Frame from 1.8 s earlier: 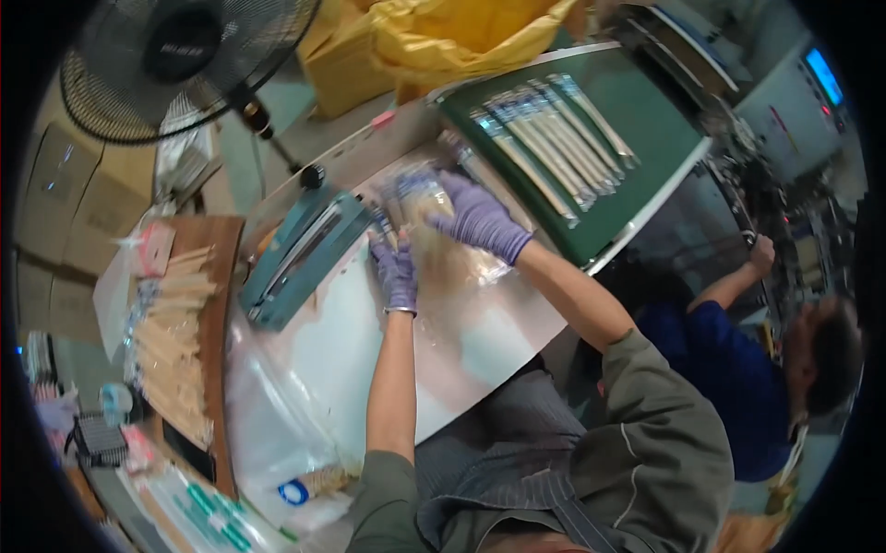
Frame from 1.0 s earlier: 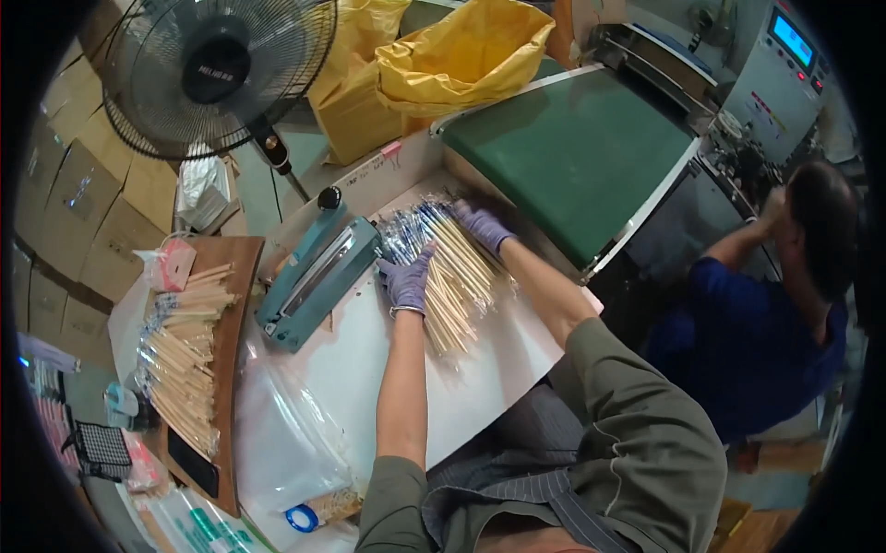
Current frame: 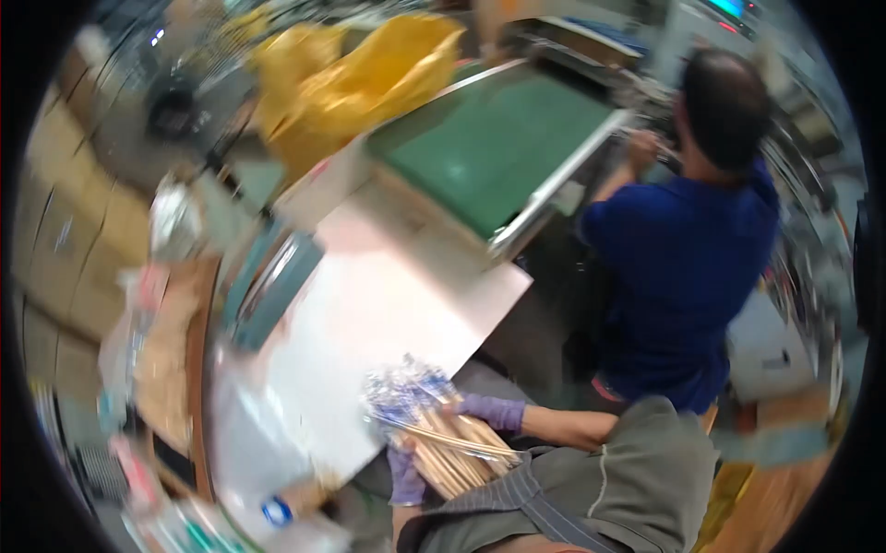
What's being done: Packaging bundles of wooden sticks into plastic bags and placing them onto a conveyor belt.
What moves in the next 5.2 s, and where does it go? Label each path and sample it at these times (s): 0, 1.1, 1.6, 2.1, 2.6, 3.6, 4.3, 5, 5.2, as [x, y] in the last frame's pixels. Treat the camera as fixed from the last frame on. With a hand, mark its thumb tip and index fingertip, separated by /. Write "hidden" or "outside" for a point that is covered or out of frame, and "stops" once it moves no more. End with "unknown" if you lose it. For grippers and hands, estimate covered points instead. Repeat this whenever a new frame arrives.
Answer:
bundle of wrapped wooden chopsticks: [440, 435] [283, 368] [408, 449] [410, 452] [403, 461] [429, 454] [427, 452] [402, 422] [405, 429]
small clear plastic bag: hidden hidden hidden [252, 419] [288, 405] [307, 414] [308, 395] [333, 345] [332, 352]
left hand: [413, 437]/[393, 409] [339, 399]/[268, 331] [376, 420]/[373, 407] [306, 420]/[304, 418] [328, 428]/[327, 426] [343, 433]/[332, 424] [370, 436]/[355, 426] [412, 482]/[415, 468] [372, 401]/[379, 388]
right hand: [438, 406]/[425, 396] [332, 403]/[286, 342] [355, 410]/[356, 417] [349, 414]/[358, 421] [340, 423]/[348, 429] [373, 394]/[373, 404] [357, 402]/[342, 365] [368, 360]/[358, 325] [384, 366]/[366, 349]

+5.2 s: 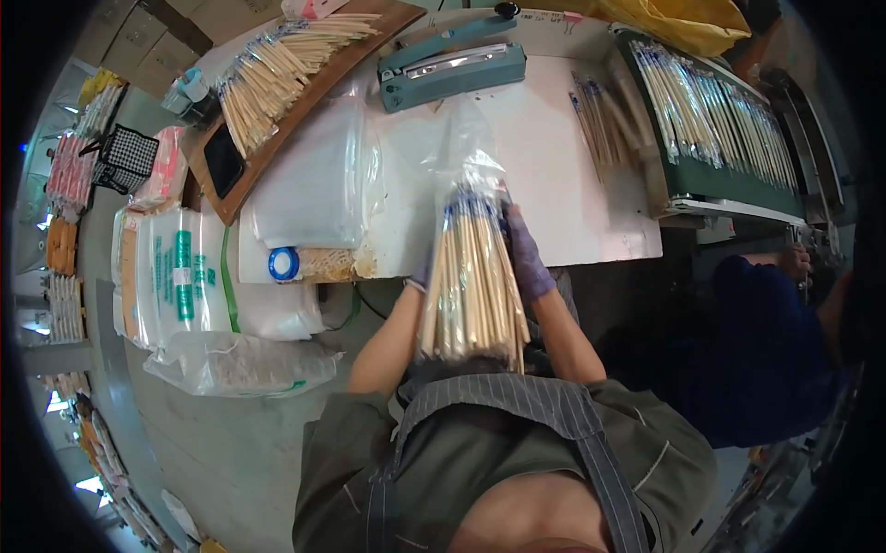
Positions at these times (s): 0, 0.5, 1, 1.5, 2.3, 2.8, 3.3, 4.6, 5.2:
bundle of wrapped wooden chopsticks: [472, 279] [493, 312] [509, 305] [481, 142] [489, 125] [519, 119] [483, 143] stops
small clear plastic bag: [462, 166] [486, 221] [505, 272] [481, 130] [489, 114] [513, 112] [481, 137] stops
large plastic bag with green print: [183, 276] [183, 276] [183, 276] [183, 276] [183, 276] [183, 276] [183, 276] [129, 426] [336, 474]
teal heat sealer lever: [447, 37] [447, 37] [447, 37] [447, 37] [447, 37] [453, 43] [485, 68] [454, 41] [454, 41]
left hand: [451, 235]/[467, 229] [447, 276]/[442, 269] [458, 311]/[456, 308] [407, 80]/[397, 88] [508, 177]/[480, 129] [495, 94]/[482, 92] [402, 172]/[404, 155] outside [314, 410]/[314, 410]
right hand: [505, 211]/[495, 186] [527, 283]/[535, 263] [542, 311]/[547, 304] [566, 68]/[573, 83] [461, 52]/[464, 40] outside [552, 37]/[545, 35] [401, 211]/[392, 199] [327, 377]/[340, 370]

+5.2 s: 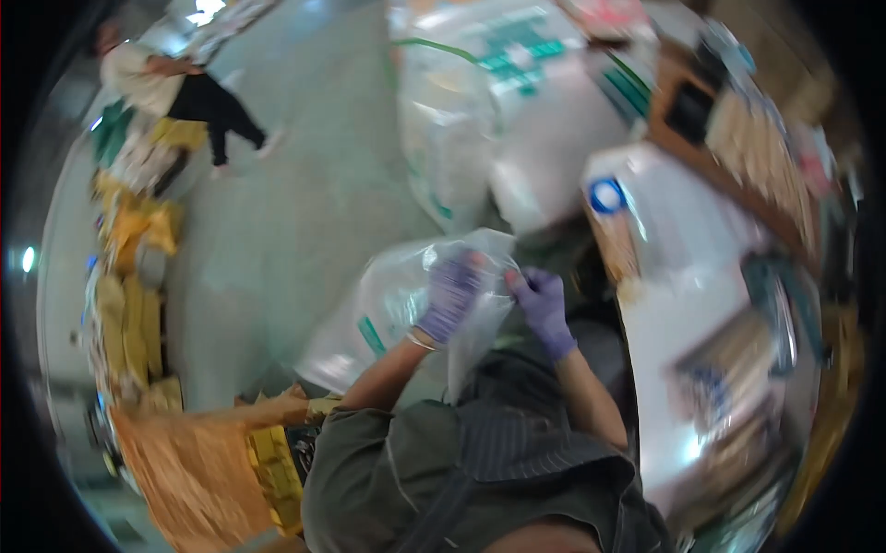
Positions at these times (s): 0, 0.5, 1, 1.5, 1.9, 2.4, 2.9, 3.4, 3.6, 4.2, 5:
bundle of wrapped wooden chopsticks: [741, 463] [741, 463] [741, 463] [743, 444] [727, 448] [735, 442] [731, 419] [746, 418] [779, 435] [762, 474] [647, 440]
large plastic bag with green print: [408, 307] [496, 301] [525, 289] hidden hidden hidden hidden hidden [547, 295] stops
left hand: [472, 262]/[468, 259] [449, 275]/[444, 260] [483, 211]/[487, 182] [732, 419]/[739, 403] [751, 412]/[763, 388] [754, 423]/[762, 389] [743, 414]/[758, 378] [758, 422]/[763, 412] [780, 438]/[796, 421] [722, 485]/[794, 446] [684, 309]/[688, 302]
right hand: [518, 274]/[526, 285] [536, 317]/[543, 306] [542, 341]/[544, 322] [748, 442]/[747, 458] [792, 472]/[795, 469] [768, 470]/[771, 478] [748, 456]/[741, 464] [763, 425]/[761, 410] [788, 433]/[794, 420] [734, 478]/[775, 479] [710, 395]/[698, 382]

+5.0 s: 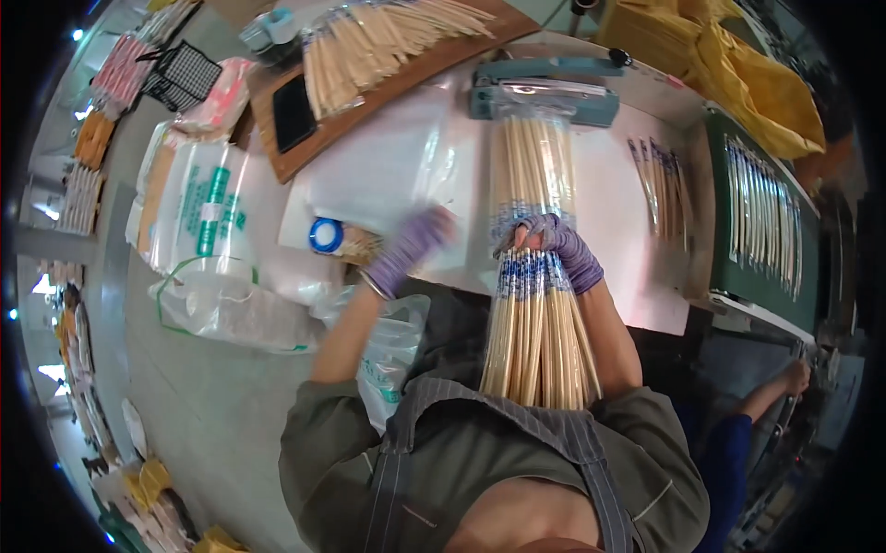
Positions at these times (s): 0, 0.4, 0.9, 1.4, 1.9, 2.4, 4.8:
bundle of wrapped wooden chopsticks: [537, 332] [501, 325] [503, 330] [499, 355] [545, 372] [586, 346] [566, 230]
small clear plastic bag: [395, 166] [394, 163] [426, 178] [433, 206] [540, 231] [646, 250] [589, 200]
left hand: [440, 224]/[441, 212] [446, 213]/[442, 210] [421, 237]/[419, 213] [438, 299]/[451, 263] [532, 289]/[584, 283] [556, 333]/[595, 328] [649, 210]/[639, 186]
right hand: [534, 241]/[517, 244] [470, 239]/[461, 250] [474, 245]/[467, 248] [461, 257]/[452, 239] [559, 272]/[588, 250] [590, 359]/[619, 322] [659, 281]/[656, 268]

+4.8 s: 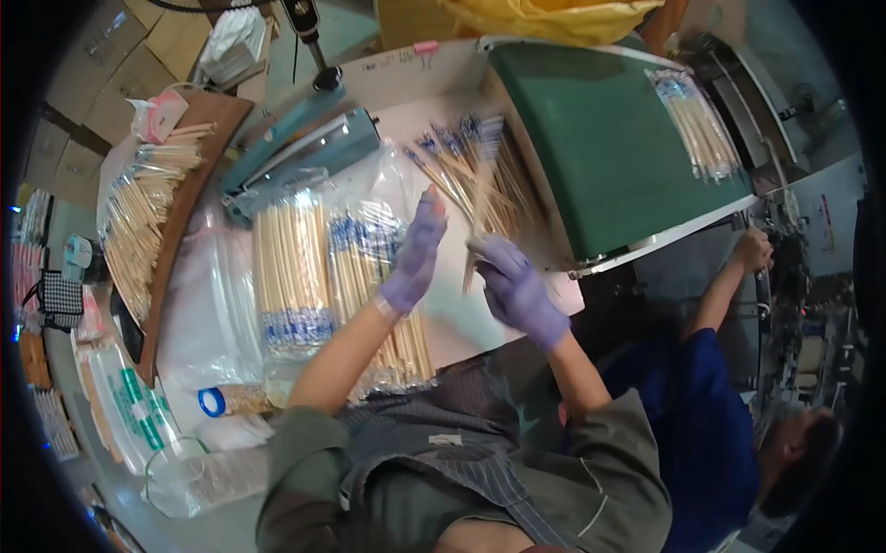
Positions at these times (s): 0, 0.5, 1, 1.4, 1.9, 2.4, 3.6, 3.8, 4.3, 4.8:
bundle of wrapped wooden chopsticks: [379, 304] [379, 304] [379, 304] [379, 304] [398, 313] [407, 367] [368, 245] [414, 253] [363, 233] [377, 229]
small clear plastic bag: [377, 270] [377, 270] [377, 270] [370, 279] [389, 330] [399, 383] [358, 227] [404, 238] [351, 227] [370, 220]
small bunch of wrapped chopsticks: [473, 180] [462, 196] [492, 224] [447, 390] [428, 388] [416, 382] hidden hidden hidden hidden
teal heat sealer lever: [277, 134] [277, 134] [277, 134] [277, 134] [277, 134] [277, 134] [277, 134] [277, 134] [305, 147] [280, 133]
left hand: [459, 225]/[447, 195] [483, 176]/[470, 168] [505, 293]/[508, 237] [385, 316]/[369, 305] [425, 417]/[428, 407] [388, 450]/[381, 447] [362, 266]/[361, 205] [410, 236]/[394, 198] [335, 201]/[325, 194] [336, 201]/[334, 207]
right hand: [510, 296]/[499, 285] [458, 156]/[450, 165] [459, 273]/[478, 192] [411, 313]/[414, 319] [420, 419]/[438, 394] [469, 428]/[472, 435] [343, 152]/[347, 124] [367, 86]/[379, 70] [366, 83]/[367, 86] [384, 168]/[381, 148]

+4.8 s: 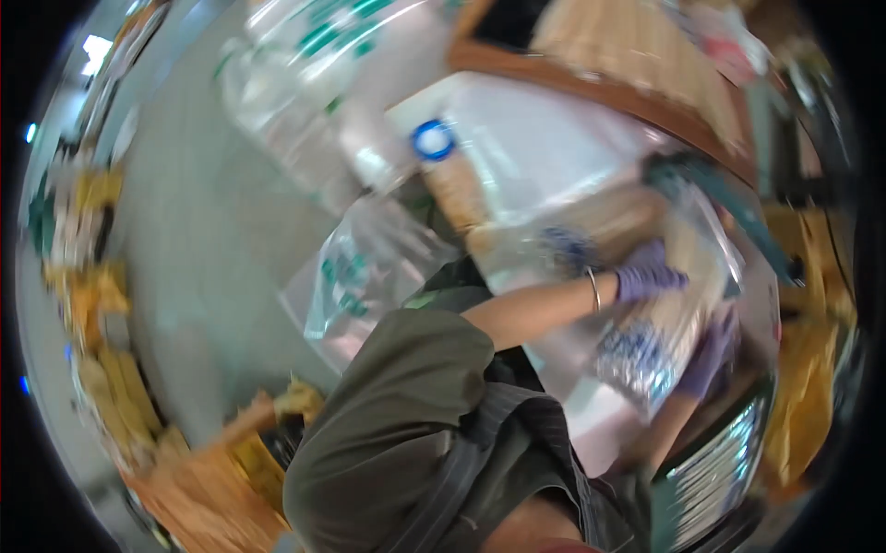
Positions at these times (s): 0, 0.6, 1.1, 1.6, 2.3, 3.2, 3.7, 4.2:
bundle of wrapped wooden chopsticks: [595, 232] [595, 232] [595, 232] [595, 232] hidden [618, 268] [507, 231] [261, 84]
small clear plastic bag: [595, 232] [595, 232] [595, 232] [595, 232] hidden [637, 255] [521, 218] [266, 70]
bundle of wrapped wooden chopsticks: [664, 315] [660, 408] [542, 198] [342, 219] hidden hidden hidden hidden
small clear plastic bag: [669, 304] [649, 399] [517, 187] [318, 232] hidden hidden hidden hidden
large plastic bag with green print: [367, 283] [355, 267] [339, 264] [233, 282] [348, 230] [311, 188] [311, 188] [306, 207]
left hand: [692, 285]/[674, 264] [391, 195]/[386, 192] [323, 250]/[323, 237] [331, 276]/[323, 186] [366, 292]/[384, 274] [583, 287]/[601, 222] [403, 126]/[387, 93] [262, 198]/[252, 209]
right hand: [714, 321]/[723, 305] [673, 448]/[664, 426] [544, 230]/[552, 219] [349, 248]/[326, 227] [282, 276]/[270, 255] [601, 301]/[634, 270] [520, 279]/[552, 236] [263, 119]/[314, 59]

